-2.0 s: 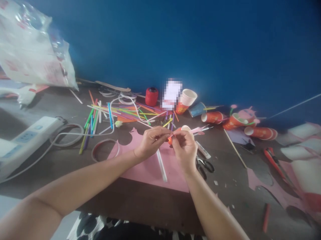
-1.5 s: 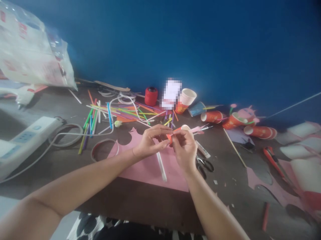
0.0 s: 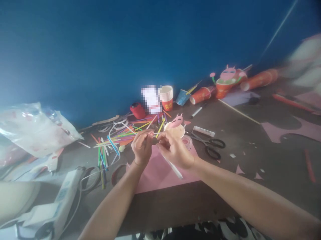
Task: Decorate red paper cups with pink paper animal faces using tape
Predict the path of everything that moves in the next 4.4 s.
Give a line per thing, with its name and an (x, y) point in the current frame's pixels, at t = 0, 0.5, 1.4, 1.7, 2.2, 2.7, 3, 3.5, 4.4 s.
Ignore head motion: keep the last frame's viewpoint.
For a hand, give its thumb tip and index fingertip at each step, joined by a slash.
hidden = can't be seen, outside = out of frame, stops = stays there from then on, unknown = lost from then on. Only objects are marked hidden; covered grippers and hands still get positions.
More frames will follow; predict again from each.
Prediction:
red paper cup with pink animal face: (175, 133) (175, 133) (165, 142) stops
small stick with round pink paper paw: (152, 133) (147, 132) (146, 134) (147, 136) (145, 135) (148, 133) (148, 133) (149, 132) (146, 130)
left hand: (151, 135)/(153, 135) (147, 135)/(150, 135) (148, 137)/(149, 137) (150, 136)/(151, 136) (150, 134)/(150, 130) (152, 132)/(154, 130) (153, 132)/(156, 130) (153, 132)/(157, 131) (148, 129)/(151, 128)
right hand: (159, 144)/(157, 141) (163, 149)/(161, 149) (170, 128)/(172, 127) (169, 129)/(170, 128) (168, 129)/(170, 130) (168, 130)/(170, 130) (167, 130)/(167, 130) (166, 131)/(167, 131) (167, 129)/(170, 130)

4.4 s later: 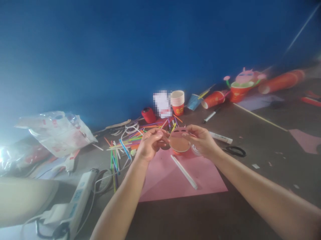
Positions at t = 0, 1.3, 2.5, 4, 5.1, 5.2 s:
left hand: (162, 134)/(165, 133) (168, 133)/(168, 132) (169, 135)/(170, 133) (170, 136)/(172, 135) (167, 136)/(171, 137) (167, 137)/(171, 138)
right hand: (182, 134)/(185, 135) (181, 135)/(182, 135) (181, 135)/(183, 136) (181, 135)/(183, 135) (180, 137)/(179, 132) (179, 138)/(177, 132)

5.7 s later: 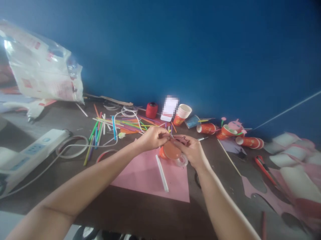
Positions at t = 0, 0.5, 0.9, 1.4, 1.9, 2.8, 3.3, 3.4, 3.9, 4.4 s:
red paper cup with pink animal face: (170, 150) (170, 151) (170, 151) (170, 151) (170, 150) (171, 147) (172, 145) (173, 145) stops
small stick with round pink paper paw: hidden hidden hidden hidden (166, 135) (163, 131) (162, 130) (162, 130) (162, 128) (165, 134)
left hand: (169, 138)/(170, 141) (168, 139)/(169, 143) (168, 139)/(168, 143) (168, 139)/(169, 143) (171, 141)/(168, 141) (171, 136)/(165, 138) (170, 134)/(165, 135) (170, 135)/(166, 136) (170, 135)/(167, 133) (172, 144)/(169, 134)
right hand: (173, 142)/(173, 136) (173, 140)/(172, 138) (173, 140)/(172, 140) (172, 140)/(173, 141) (173, 138)/(172, 139) (195, 131)/(190, 125) (184, 137)/(181, 137) (185, 136)/(182, 139) (191, 134)/(184, 136) (188, 139)/(185, 135)

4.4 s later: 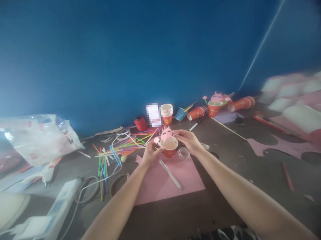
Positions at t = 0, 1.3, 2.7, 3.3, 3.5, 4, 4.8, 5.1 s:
red paper cup with pink animal face: (170, 146) (163, 151) (167, 149) (168, 149) (169, 150) (165, 147) (166, 149) (167, 149)
small stick with round pink paper paw: (156, 140) (149, 133) (155, 138) (157, 139) (158, 138) (151, 136) (150, 140) (151, 140)
left hand: (165, 146)/(161, 138) (162, 151)/(165, 141) (171, 158)/(167, 145) (172, 158)/(167, 144) (172, 158)/(168, 145) (169, 154)/(166, 140) (152, 141)/(154, 140) (151, 140)/(154, 142)
right hand: (176, 135)/(174, 132) (171, 146)/(169, 141) (176, 135)/(177, 136) (177, 133)/(177, 137) (177, 134)/(178, 138) (167, 148)/(165, 138) (167, 151)/(167, 138) (168, 151)/(167, 138)

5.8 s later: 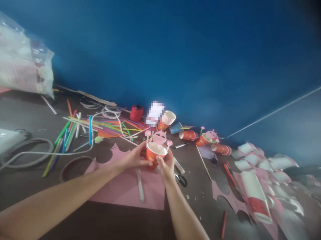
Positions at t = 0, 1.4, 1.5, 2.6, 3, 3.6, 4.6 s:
red paper cup with pink animal face: (156, 153) (158, 159) (158, 159) (153, 149) (153, 151) (153, 150) (163, 143)
small stick with round pink paper paw: (148, 133) (156, 138) (156, 137) (145, 129) (146, 131) (145, 130) (156, 127)
blue paper cup with white animal face: (176, 128) (176, 128) (176, 128) (176, 128) (176, 128) (177, 131) (181, 137)
left hand: (153, 165)/(155, 143) (152, 168)/(154, 152) (151, 167)/(154, 150) (152, 157)/(152, 144) (152, 158)/(153, 146) (152, 158)/(152, 145) (162, 150)/(159, 136)
right hand: (157, 156)/(160, 145) (170, 149)/(168, 151) (170, 149)/(168, 149) (180, 128)/(181, 128) unknown

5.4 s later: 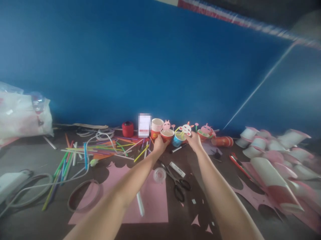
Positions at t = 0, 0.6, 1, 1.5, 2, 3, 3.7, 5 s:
red paper cup with pink animal face: (167, 136) (170, 131) (168, 127) stops
small stick with round pink paper paw: (157, 126) (164, 120) stops
left hand: (169, 140)/(163, 135) (169, 138)/(165, 130) (171, 143)/(168, 132) (171, 143)/(172, 137) stops
right hand: (185, 134)/(186, 136) (184, 135)/(184, 135) (181, 138)/(185, 133) (188, 135)/(189, 134) (189, 135)/(187, 134) (185, 134)/(183, 133) (184, 132)/(182, 131) (198, 136)/(198, 134)

